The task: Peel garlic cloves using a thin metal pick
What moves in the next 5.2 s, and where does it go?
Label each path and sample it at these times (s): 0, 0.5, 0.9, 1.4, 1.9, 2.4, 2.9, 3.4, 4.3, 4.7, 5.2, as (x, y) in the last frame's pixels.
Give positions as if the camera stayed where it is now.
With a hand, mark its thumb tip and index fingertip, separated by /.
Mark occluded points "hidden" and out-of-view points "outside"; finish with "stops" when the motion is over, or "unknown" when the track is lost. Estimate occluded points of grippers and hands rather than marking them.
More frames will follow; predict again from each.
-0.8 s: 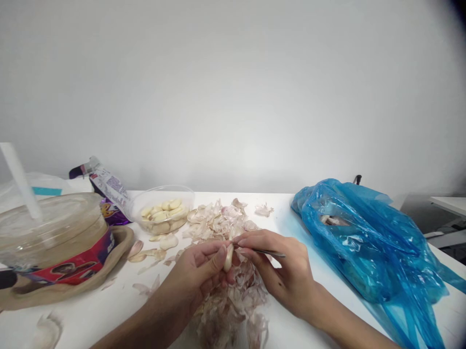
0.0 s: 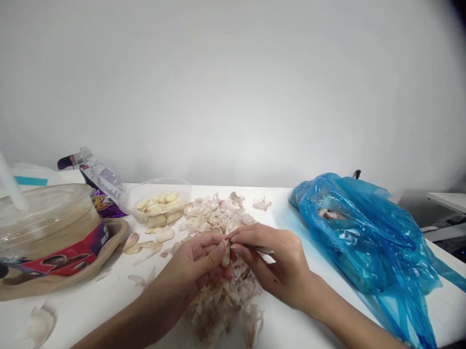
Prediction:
garlic clove: (226, 254) (226, 255) (227, 257) (226, 258) (225, 257) (227, 258) (228, 259) (228, 260) (230, 264) stops
thin metal pick: (252, 247) (252, 247) (252, 252) (251, 253) (249, 259) (246, 259) (250, 255) (249, 256) (246, 259) stops
left hand: (232, 249)/(239, 244) (232, 245)/(237, 255) (233, 246)/(240, 247) (232, 249)/(241, 249) (232, 250)/(242, 246) (235, 251)/(245, 245) (233, 250)/(244, 249) (234, 250)/(245, 246) (236, 256)/(244, 257) (238, 257)/(245, 259) (236, 256)/(244, 261)
right hand: (241, 253)/(230, 248) (242, 252)/(229, 248) (243, 256)/(229, 254) (244, 256)/(228, 254) (240, 261)/(226, 258) (238, 262)/(226, 261) (243, 258)/(229, 254) (244, 257)/(229, 254) (236, 262)/(227, 260) (237, 262)/(228, 259) (236, 264)/(230, 265)

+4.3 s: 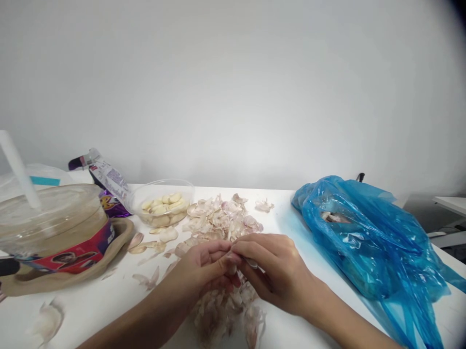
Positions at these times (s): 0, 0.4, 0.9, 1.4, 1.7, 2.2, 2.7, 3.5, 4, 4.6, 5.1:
garlic clove: (233, 265) (233, 264) (232, 265) (233, 264) (233, 264) (233, 264) (234, 265) (233, 264) (231, 266) (229, 255) (228, 247)
thin metal pick: (249, 261) (249, 261) (247, 262) (249, 261) (250, 258) (250, 258) (249, 259) (250, 258) (247, 268) (247, 265) (270, 254)
left hand: (239, 257)/(247, 258) (241, 258)/(248, 260) (239, 257)/(247, 262) (239, 257)/(248, 259) (239, 256)/(250, 252) (240, 257)/(251, 251) (239, 254)/(250, 251) (242, 255)/(252, 254) (242, 258)/(248, 260) (243, 256)/(252, 250) (231, 241)/(243, 236)
right hand: (239, 263)/(231, 261) (240, 263)/(231, 260) (239, 265)/(233, 266) (239, 265)/(232, 262) (242, 262)/(229, 255) (242, 263)/(231, 255) (242, 262)/(231, 255) (244, 261)/(231, 256) (242, 264)/(233, 270) (244, 260)/(236, 271) (251, 257)/(244, 244)

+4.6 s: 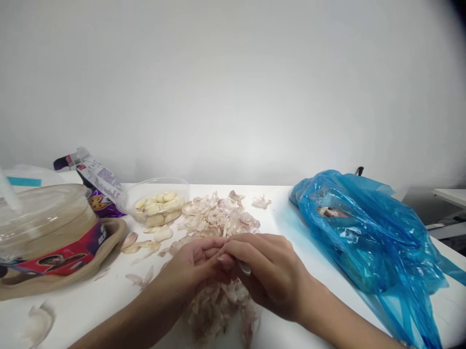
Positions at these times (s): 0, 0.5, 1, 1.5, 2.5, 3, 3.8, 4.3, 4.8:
thin metal pick: (240, 264) (261, 253) (264, 248) (262, 246) (253, 251) (245, 259) (245, 259) (244, 260) (243, 262)
left hand: (235, 254)/(246, 248) (224, 239)/(236, 234) (225, 241)/(233, 239) (221, 236)/(232, 233) (227, 244)/(233, 240) (228, 246)/(233, 236) (230, 245)/(237, 236) (229, 251)/(238, 240) (228, 250)/(238, 236)
right hand: (236, 259)/(227, 270) (242, 256)/(234, 244) (245, 251)/(238, 239) (245, 252)/(238, 239) (240, 256)/(226, 246) (235, 261)/(224, 254) (234, 265)/(226, 257) (232, 265)/(224, 260) (230, 264)/(222, 259)

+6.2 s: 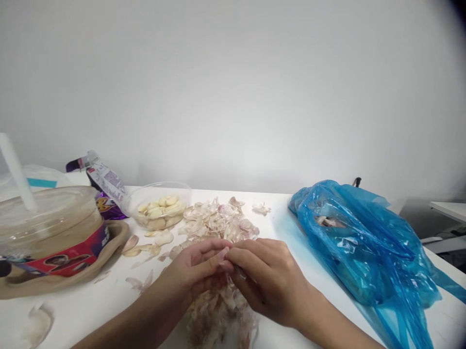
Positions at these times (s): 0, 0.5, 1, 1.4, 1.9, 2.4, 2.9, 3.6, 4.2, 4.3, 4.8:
thin metal pick: (240, 269) (239, 271) (240, 269) (240, 268) (241, 268) (242, 268) (239, 264) (251, 260) (249, 259) (248, 258) (246, 263)
left hand: (231, 256)/(238, 248) (231, 257)/(238, 249) (230, 256)/(238, 248) (233, 256)/(241, 247) (233, 256)/(243, 244) (233, 255)/(243, 245) (229, 253)/(241, 244) (227, 249)/(236, 258) (226, 246)/(230, 262) (226, 246)/(229, 263) (223, 241)/(225, 268)
right hand: (231, 270)/(225, 271) (231, 270)/(225, 267) (231, 270)/(225, 270) (230, 268)/(228, 272) (232, 267)/(225, 267) (232, 265)/(226, 266) (233, 266)/(231, 271) (240, 264)/(227, 255) (241, 263)/(228, 253) (241, 263)/(228, 253) (238, 267)/(225, 259)

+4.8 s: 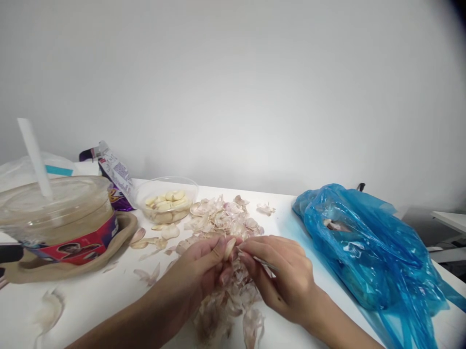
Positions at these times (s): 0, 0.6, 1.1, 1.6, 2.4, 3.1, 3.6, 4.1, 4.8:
thin metal pick: (258, 260) (253, 269) (253, 269) (242, 267) (252, 263) (251, 257) (250, 257) (244, 263) (245, 266)
left hand: (234, 238)/(237, 264) (230, 238)/(238, 250) (232, 235)/(239, 252) (228, 237)/(232, 257) (229, 236)/(232, 244) (229, 237)/(234, 226) (233, 242)/(235, 239) (237, 248)/(240, 250) (233, 241)/(239, 239)
right hand: (250, 263)/(238, 255) (241, 271)/(235, 268) (241, 270)/(231, 261) (237, 270)/(230, 267) (242, 266)/(242, 270) (243, 262)/(239, 262) (244, 260)/(240, 263) (240, 267)/(237, 272) (240, 267)/(236, 270)

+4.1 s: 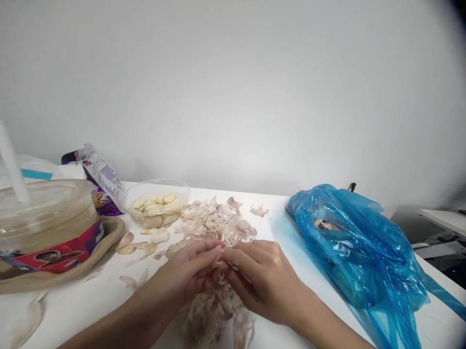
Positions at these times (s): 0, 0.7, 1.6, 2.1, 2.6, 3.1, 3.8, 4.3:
garlic clove: (219, 254) (213, 255) (214, 239) (210, 242) (210, 248) (210, 251) (213, 258) (216, 260)
thin metal pick: (233, 267) (233, 270) (249, 259) (245, 262) (244, 262) (247, 264) hidden hidden
left hand: (226, 251)/(229, 254) (223, 244)/(230, 242) (221, 244)/(226, 229) (216, 239)/(224, 244) (217, 238)/(223, 250) (217, 239)/(221, 248) (223, 245)/(227, 252) (228, 246)/(233, 255)
right hand: (229, 270)/(227, 276) (228, 271)/(225, 274) (238, 262)/(230, 255) (237, 264)/(226, 251) (236, 264)/(225, 253) (235, 268)/(225, 258) (221, 284)/(216, 281) (223, 281)/(222, 283)

